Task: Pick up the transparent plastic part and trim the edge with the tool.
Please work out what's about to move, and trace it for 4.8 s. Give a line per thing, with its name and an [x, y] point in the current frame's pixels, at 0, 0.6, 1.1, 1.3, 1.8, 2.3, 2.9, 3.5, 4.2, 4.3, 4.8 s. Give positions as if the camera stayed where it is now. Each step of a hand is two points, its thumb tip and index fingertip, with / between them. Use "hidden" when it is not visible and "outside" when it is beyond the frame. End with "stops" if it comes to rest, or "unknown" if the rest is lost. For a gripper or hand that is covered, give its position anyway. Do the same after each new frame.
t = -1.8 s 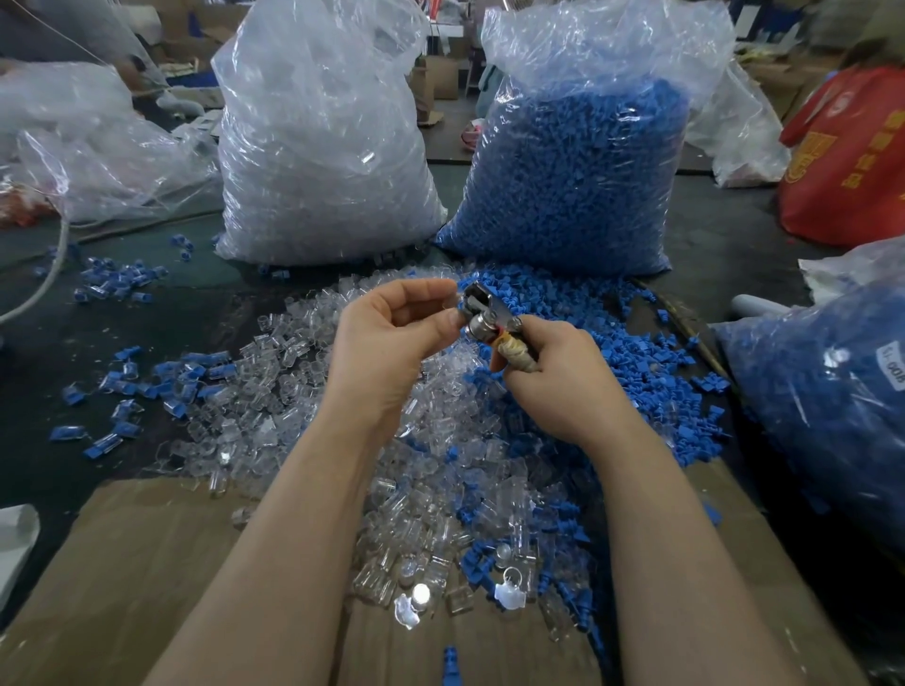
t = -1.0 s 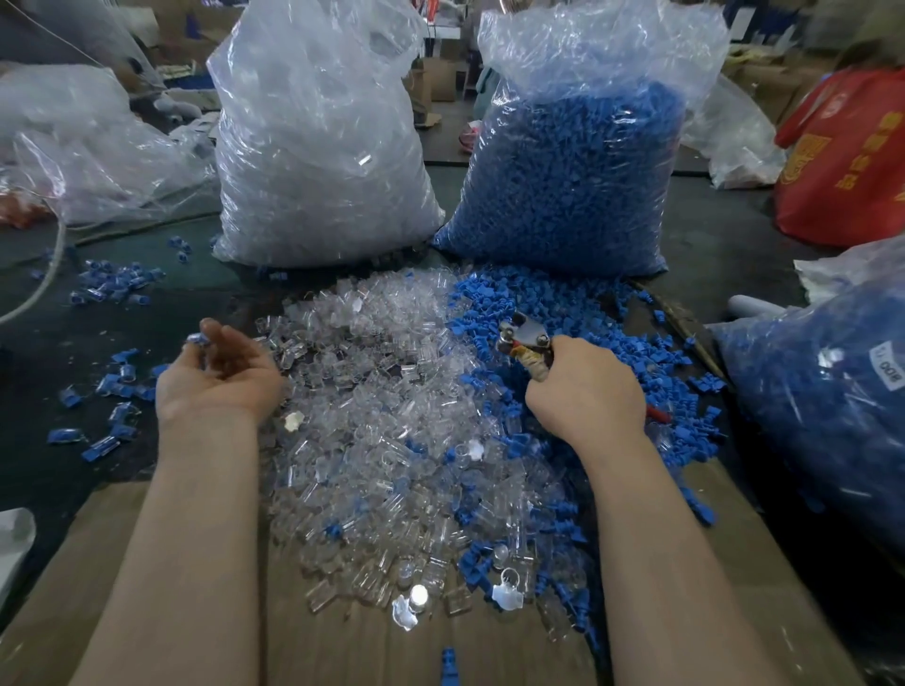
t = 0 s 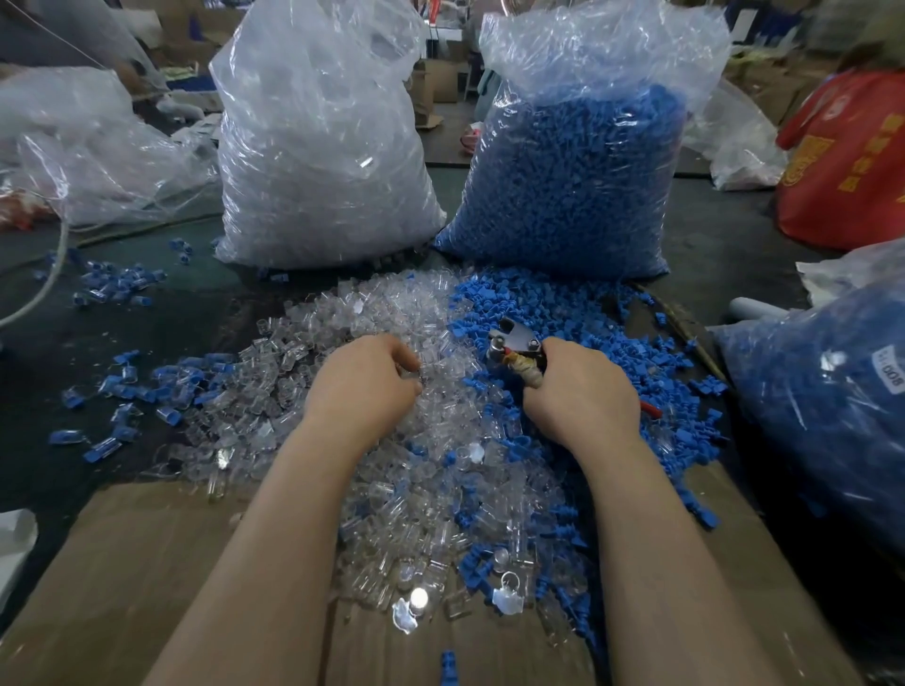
metal cutting pliers with taped handle: [518, 352] [532, 317] [539, 291] [540, 288] [531, 286] [526, 284] [516, 287] [508, 293] [510, 295] [509, 295] [513, 308]
small clear plastic part: [412, 373] [429, 346] [446, 320] [453, 321] [460, 299] [465, 306] [471, 307] [472, 311] [473, 317] [473, 317] [450, 299]
left hand: [413, 375]/[418, 364] [413, 379]/[422, 377] [452, 335]/[453, 307] [463, 339]/[456, 316] [457, 313]/[455, 290] [470, 323]/[466, 297] [472, 327]/[476, 302] [476, 326]/[477, 300] [478, 331]/[474, 309] [478, 330]/[474, 310] [459, 320]/[447, 291]
right hand: [535, 380]/[546, 372] [539, 342]/[548, 348] [516, 318]/[517, 314] [511, 313]/[518, 312] [497, 308]/[507, 316] [490, 306]/[501, 318] [484, 310]/[491, 314] [484, 323]/[485, 317] [482, 323]/[487, 316] [482, 323]/[487, 316] [492, 336]/[495, 333]

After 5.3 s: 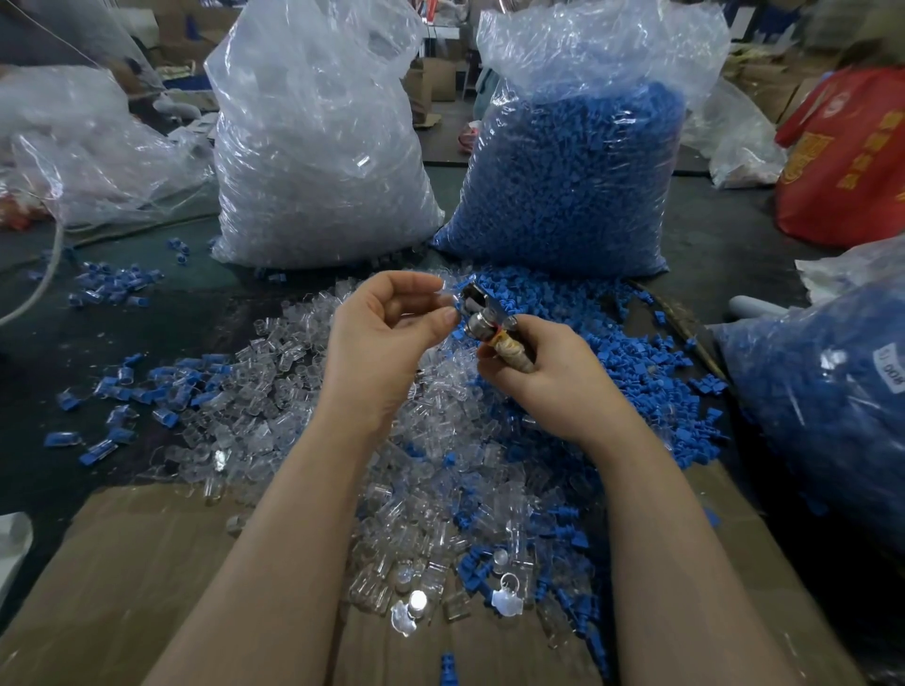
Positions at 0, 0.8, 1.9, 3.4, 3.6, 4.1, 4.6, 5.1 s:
metal cutting pliers with taped handle: [493, 327] [491, 331] [535, 341] [531, 321] [535, 307] [540, 292] [531, 289] [521, 291]
small clear plastic part: hidden hidden hidden hidden [438, 336] [461, 319] [471, 313] [479, 310]
left hand: [454, 319]/[443, 287] [454, 321]/[448, 285] [198, 318]/[216, 304] [413, 343]/[410, 352] [432, 325]/[430, 327] [461, 331]/[461, 313] [475, 334]/[473, 310] [488, 331]/[482, 305]
right hand: [477, 360]/[494, 360] [502, 365]/[490, 361] [542, 365]/[555, 364] [540, 347]/[543, 350] [519, 333]/[535, 327] [510, 318]/[505, 312] [491, 309]/[501, 315] [491, 316]/[493, 312]

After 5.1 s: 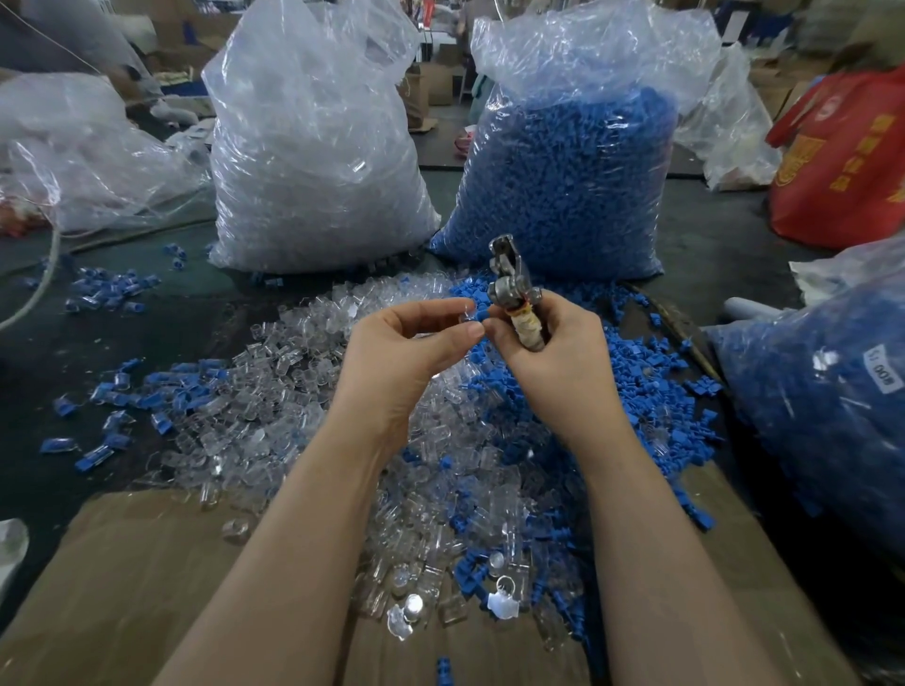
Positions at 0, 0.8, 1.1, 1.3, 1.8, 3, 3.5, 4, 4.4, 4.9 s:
metal cutting pliers with taped handle: [515, 294] [505, 296] [502, 296] [512, 300] [490, 330] [487, 336] [504, 335] [504, 335] [494, 337] [465, 320]
small clear plastic part: [472, 314] [462, 316] [457, 314] [444, 302] [447, 302] [453, 310] hidden hidden hidden hidden
left hand: [482, 335]/[475, 309] [471, 333]/[468, 308] [469, 330]/[462, 304] [455, 319]/[448, 293] [450, 319]/[443, 288] [448, 331]/[452, 296] unknown
right hand: [484, 320]/[487, 316] [477, 318]/[479, 320] [477, 318]/[475, 319] [489, 326]/[491, 325] [474, 358]/[490, 360] [497, 364]/[492, 361] [510, 366]/[523, 366] [512, 362]/[519, 361] [504, 366]/[512, 355] [505, 360]/[503, 320]

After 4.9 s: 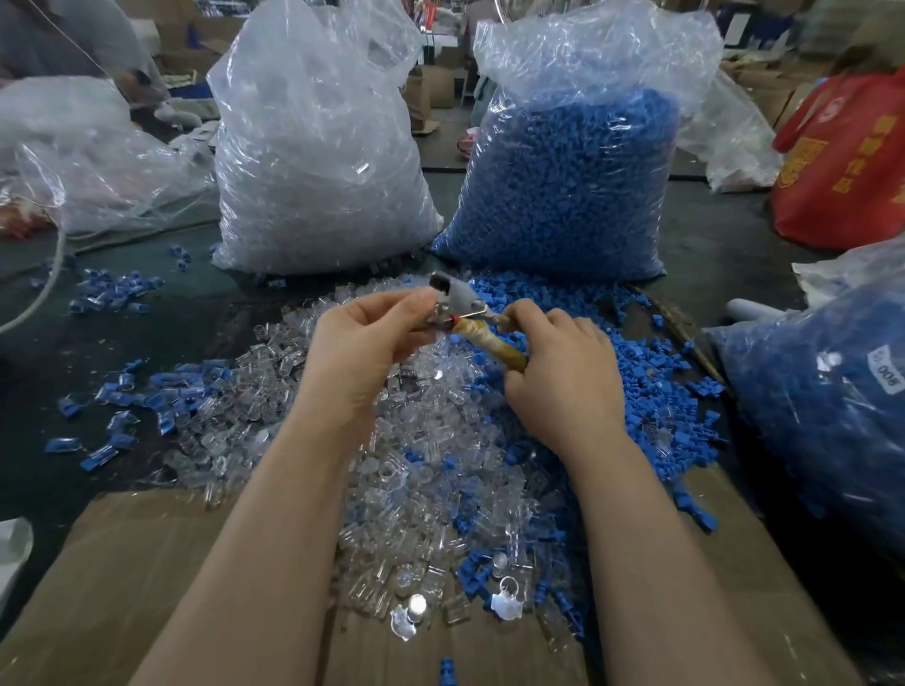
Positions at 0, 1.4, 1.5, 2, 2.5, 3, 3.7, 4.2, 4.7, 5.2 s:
metal cutting pliers with taped handle: [470, 320] [514, 308] [514, 306] [545, 264] [525, 265] [514, 346] [501, 354] [499, 353] [517, 291] [522, 266]
small clear plastic part: hidden [387, 363] [389, 367] [466, 361] [482, 335] [464, 326] [454, 323] [450, 318] [455, 323] [466, 325]
left hand: [433, 296]/[433, 307] [386, 368]/[397, 352] [392, 366]/[399, 354] [457, 354]/[474, 345] [482, 350]/[478, 334] [468, 336]/[456, 324] [448, 331]/[449, 315] [451, 329]/[444, 311] [456, 329]/[449, 321] [471, 333]/[461, 329]
right hand: [508, 360]/[507, 320] [523, 352]/[532, 332] [525, 349]/[533, 333] [504, 322]/[514, 309] [487, 328]/[494, 315] [536, 380]/[552, 386] [528, 384]/[533, 381] [529, 386]/[535, 383] [508, 332]/[523, 335] [490, 313]/[489, 321]

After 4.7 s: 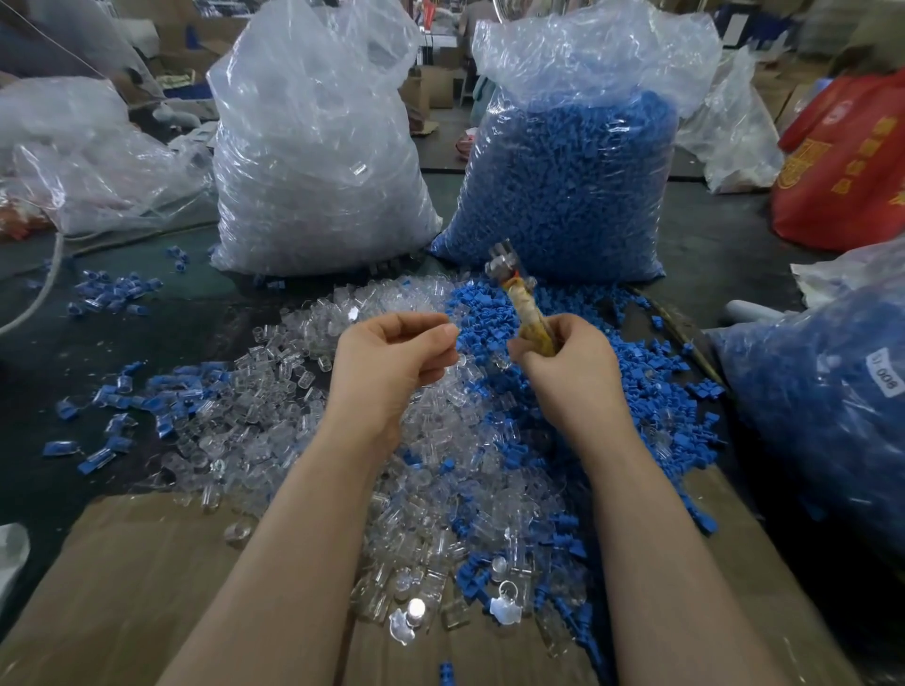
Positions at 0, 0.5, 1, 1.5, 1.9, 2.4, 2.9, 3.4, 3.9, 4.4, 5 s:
metal cutting pliers with taped handle: [518, 293] [522, 269] [500, 270] [492, 272] [509, 265] [503, 264] [498, 267] [499, 295] [511, 268] [501, 273] [497, 298]
small clear plastic part: [455, 325] [466, 328] [469, 322] [465, 330] [469, 325] [466, 320] [464, 317] [442, 301] [467, 317] [471, 316] [434, 299]
left hand: [456, 331]/[449, 323] [471, 335]/[461, 332] [469, 333]/[467, 317] [459, 343]/[463, 318] [466, 341]/[466, 318] [464, 333]/[464, 314] [460, 328]/[460, 313] [447, 317]/[437, 296] [469, 329]/[468, 306] [473, 324]/[469, 303] [439, 311]/[430, 297]
right hand: [508, 334]/[523, 338] [491, 316]/[489, 324] [477, 329]/[490, 320] [470, 331]/[482, 318] [480, 326]/[491, 309] [479, 325]/[491, 307] [481, 321]/[485, 313] [489, 354]/[492, 344] [486, 312]/[490, 332] [481, 313]/[485, 336] [479, 353]/[491, 355]

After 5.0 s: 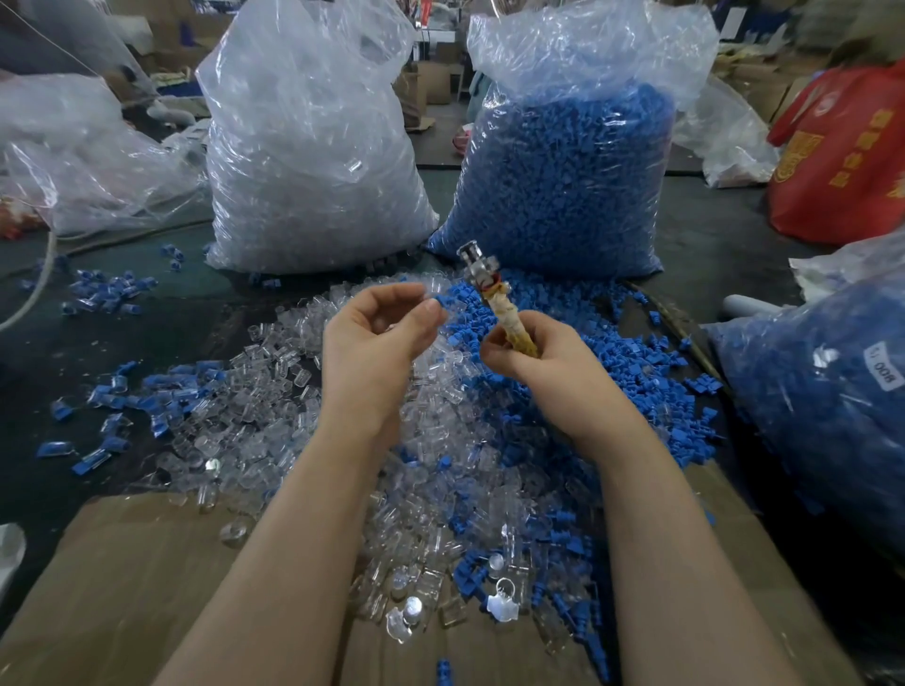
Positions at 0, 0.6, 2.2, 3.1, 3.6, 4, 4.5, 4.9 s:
metal cutting pliers with taped handle: [493, 294] [471, 324] [521, 352] [517, 351] [522, 334] [516, 296] [523, 275] [530, 266]
small clear plastic part: hidden hidden hidden hidden [383, 352] [415, 332] [450, 325] [449, 328]
left hand: [435, 308]/[425, 294] [425, 305]/[415, 288] [229, 303]/[245, 292] [385, 370]/[385, 348] [397, 361]/[385, 342] [432, 344]/[411, 319] [465, 340]/[440, 324] [450, 320]/[433, 311]
right hand: [476, 350]/[488, 352] [468, 379]/[484, 369] [545, 379]/[561, 371] [536, 382]/[551, 373] [542, 371]/[555, 375] [520, 336]/[523, 331] [509, 318]/[507, 317] [500, 310]/[500, 313]

